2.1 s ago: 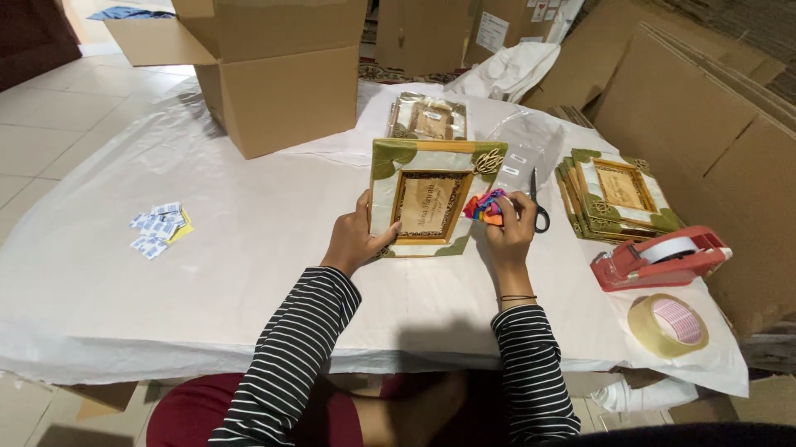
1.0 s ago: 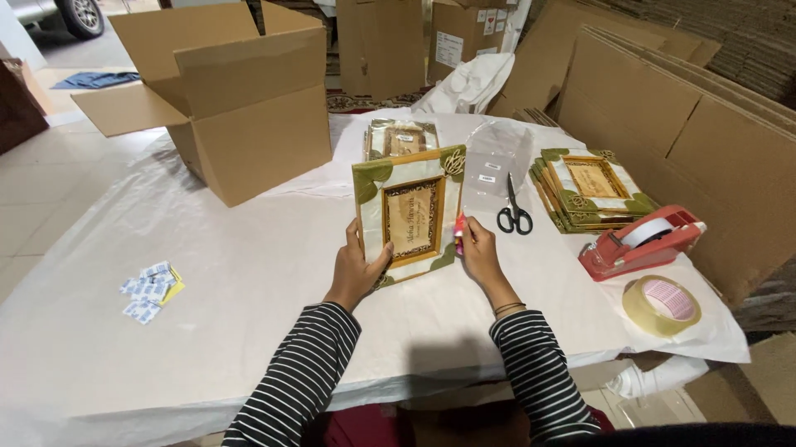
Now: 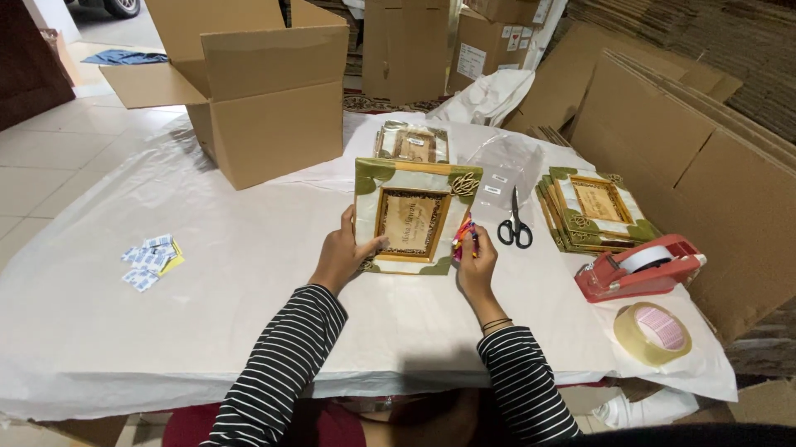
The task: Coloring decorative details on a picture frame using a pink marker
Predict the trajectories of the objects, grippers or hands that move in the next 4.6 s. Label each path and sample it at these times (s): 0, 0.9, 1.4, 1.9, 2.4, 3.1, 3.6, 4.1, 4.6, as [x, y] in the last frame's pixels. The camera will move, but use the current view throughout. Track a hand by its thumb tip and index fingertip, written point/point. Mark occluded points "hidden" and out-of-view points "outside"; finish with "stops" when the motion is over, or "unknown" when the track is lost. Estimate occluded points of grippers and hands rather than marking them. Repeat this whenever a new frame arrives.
multicolored cloth: [465, 236] [454, 225] [450, 220] [427, 243] [396, 249] [390, 257] [382, 256] stops
right hand: [471, 231]/[464, 231] [455, 226]/[463, 217] [452, 228]/[453, 220] [421, 252]/[423, 246] [396, 267]/[391, 259] [391, 267]/[393, 264] [387, 262]/[388, 262] [376, 262]/[379, 261] [378, 261]/[382, 260]

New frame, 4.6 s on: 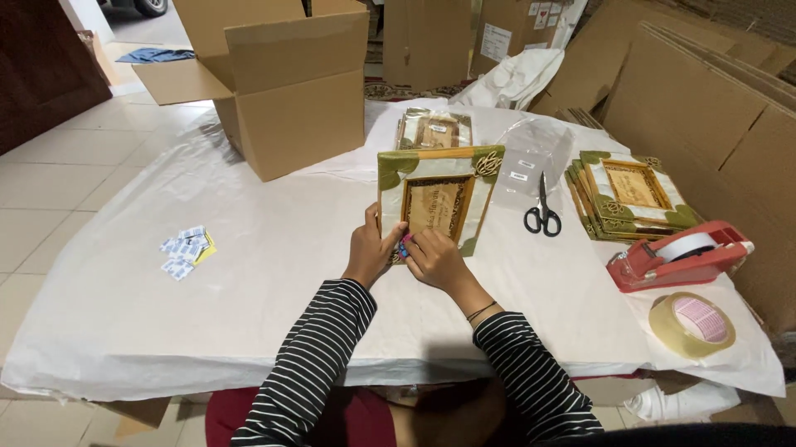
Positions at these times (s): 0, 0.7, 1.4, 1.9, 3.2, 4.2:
multicolored cloth: [404, 245] [472, 220] [425, 238] [409, 241] [423, 228] [426, 236]
left hand: [404, 224]/[383, 205] [406, 223]/[384, 205] [395, 218]/[376, 201] [396, 220]/[375, 199] [412, 228]/[388, 217] [406, 220]/[388, 231]
right hand: [405, 249]/[409, 248] [482, 226]/[476, 218] [426, 247]/[424, 239] [411, 250]/[408, 242] [423, 241]/[420, 237] [424, 242]/[423, 236]

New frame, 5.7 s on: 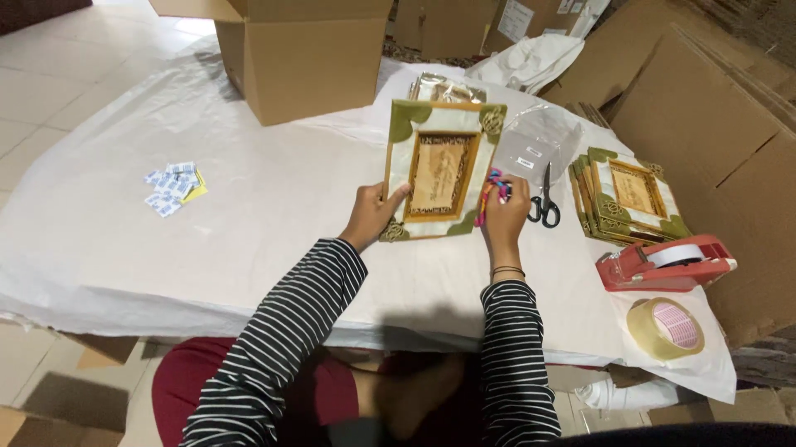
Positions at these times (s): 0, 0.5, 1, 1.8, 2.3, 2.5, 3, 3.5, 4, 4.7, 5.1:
green and white picture frame: [440, 173] [446, 188] [444, 183] [448, 183] [453, 182] [454, 183] [446, 182] [441, 182] [444, 182] [454, 186] [447, 187]
multicolored cloth: [494, 190] [514, 187] [527, 195] [512, 196] [500, 192] [511, 185] [495, 182] [498, 191] [497, 207] [506, 203] [498, 206]
left hand: [408, 190]/[392, 211] [407, 192]/[398, 213] [409, 178]/[407, 198] [416, 178]/[408, 194] [420, 175]/[416, 190] [421, 176]/[418, 191] [409, 183]/[405, 201] [402, 182]/[399, 202] [408, 177]/[412, 183] [412, 189]/[409, 195] [404, 177]/[406, 183]
right hand: [499, 188]/[500, 183] [511, 184]/[518, 180] [542, 188]/[554, 186] [515, 193]/[520, 190] [495, 197]/[493, 194] [491, 197]/[489, 186] [483, 192]/[496, 162] [499, 193]/[505, 168] [500, 203]/[502, 194] [490, 199]/[514, 191] [488, 202]/[491, 193]

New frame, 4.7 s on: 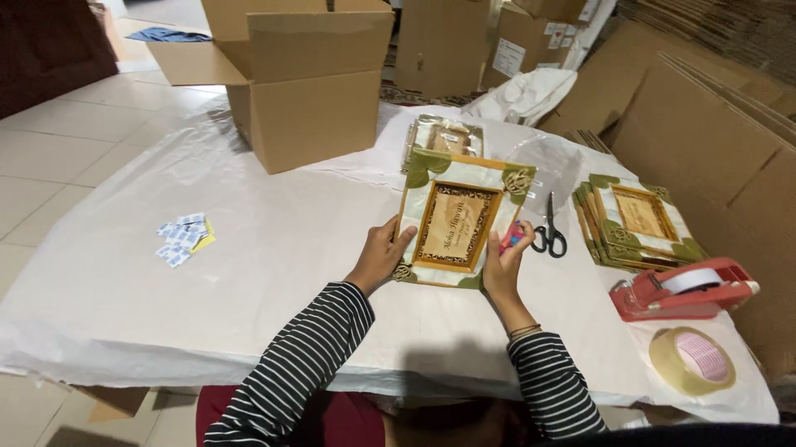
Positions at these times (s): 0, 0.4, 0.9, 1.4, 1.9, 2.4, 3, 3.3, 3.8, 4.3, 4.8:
green and white picture frame: [458, 222] [450, 223] [449, 222] [442, 222] [437, 221] [439, 220] [438, 218] [443, 216] [452, 220] [443, 222] [444, 224]
multicolored cloth: [511, 236] [503, 240] [502, 234] [495, 230] [426, 262] [444, 265] [405, 234] [403, 200] [408, 170] [484, 163] [501, 163]
left hand: [415, 228]/[413, 234] [407, 217]/[410, 222] [400, 222]/[399, 226] [398, 220]/[392, 233] [394, 221]/[392, 234] [394, 218]/[393, 231] [378, 215]/[393, 224] [395, 220]/[399, 219] [406, 226]/[399, 221] [412, 226]/[399, 223] [409, 233]/[396, 226]
right hand: [495, 233]/[519, 224] [494, 236]/[496, 227] [491, 230]/[495, 219] [497, 236]/[499, 215] [423, 275]/[427, 270] [424, 280]/[435, 283] [392, 257]/[385, 252] [394, 216]/[394, 213] [413, 191]/[402, 172] [481, 182]/[488, 158] [494, 180]/[499, 161]

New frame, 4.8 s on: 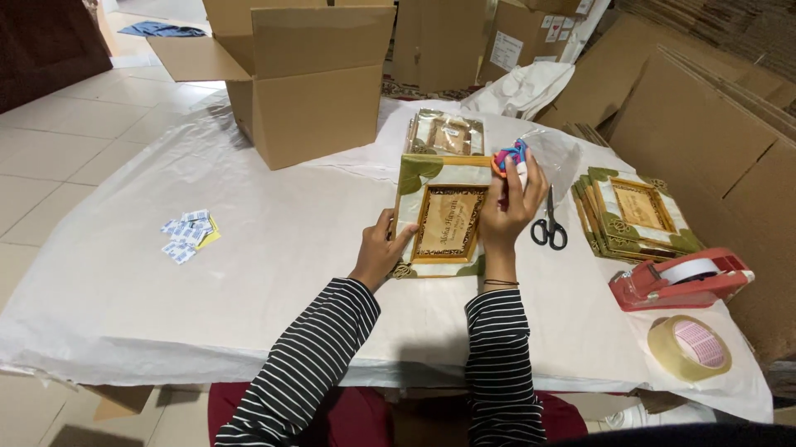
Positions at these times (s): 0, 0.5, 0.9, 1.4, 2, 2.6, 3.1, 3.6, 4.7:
green and white picture frame: [451, 219] [453, 225] [453, 223] [431, 210] [416, 209] [439, 224] [439, 223] [448, 227] [459, 230]
multicolored cloth: [509, 158] [538, 178] [548, 198] [481, 203] [459, 214] [480, 213] [480, 221] [489, 218] [501, 232]
left hand: [417, 227]/[404, 221] [417, 230]/[405, 223] [415, 227]/[403, 223] [399, 218]/[388, 218] [383, 208]/[378, 213] [402, 220]/[393, 222] [419, 226]/[397, 217] [426, 230]/[404, 219] [417, 229]/[407, 236]
right hand: [502, 175]/[507, 156] [533, 188]/[539, 170] [549, 200]/[556, 194] [473, 211]/[476, 206] [455, 206]/[459, 198] [481, 198]/[486, 194] [483, 211]/[482, 206] [494, 211]/[497, 202] [506, 231]/[509, 221]

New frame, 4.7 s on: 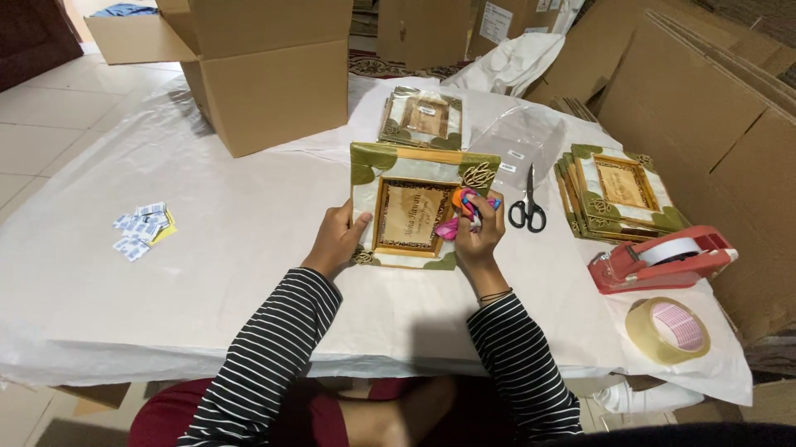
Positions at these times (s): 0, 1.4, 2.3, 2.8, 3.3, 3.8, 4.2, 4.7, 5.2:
green and white picture frame: [417, 211] [409, 208] [414, 209] [413, 210] [406, 211] [405, 206] [396, 203] stops
left hand: [370, 212]/[364, 219] [362, 213]/[359, 206] [364, 218]/[355, 206] [380, 226]/[365, 218] [367, 209]/[361, 237] [368, 217]/[355, 235] [360, 212]/[353, 234] stops
right hand: [467, 210]/[470, 199] [461, 210]/[467, 193] [461, 213]/[473, 198] [459, 213]/[470, 199] [455, 216]/[465, 210] stops

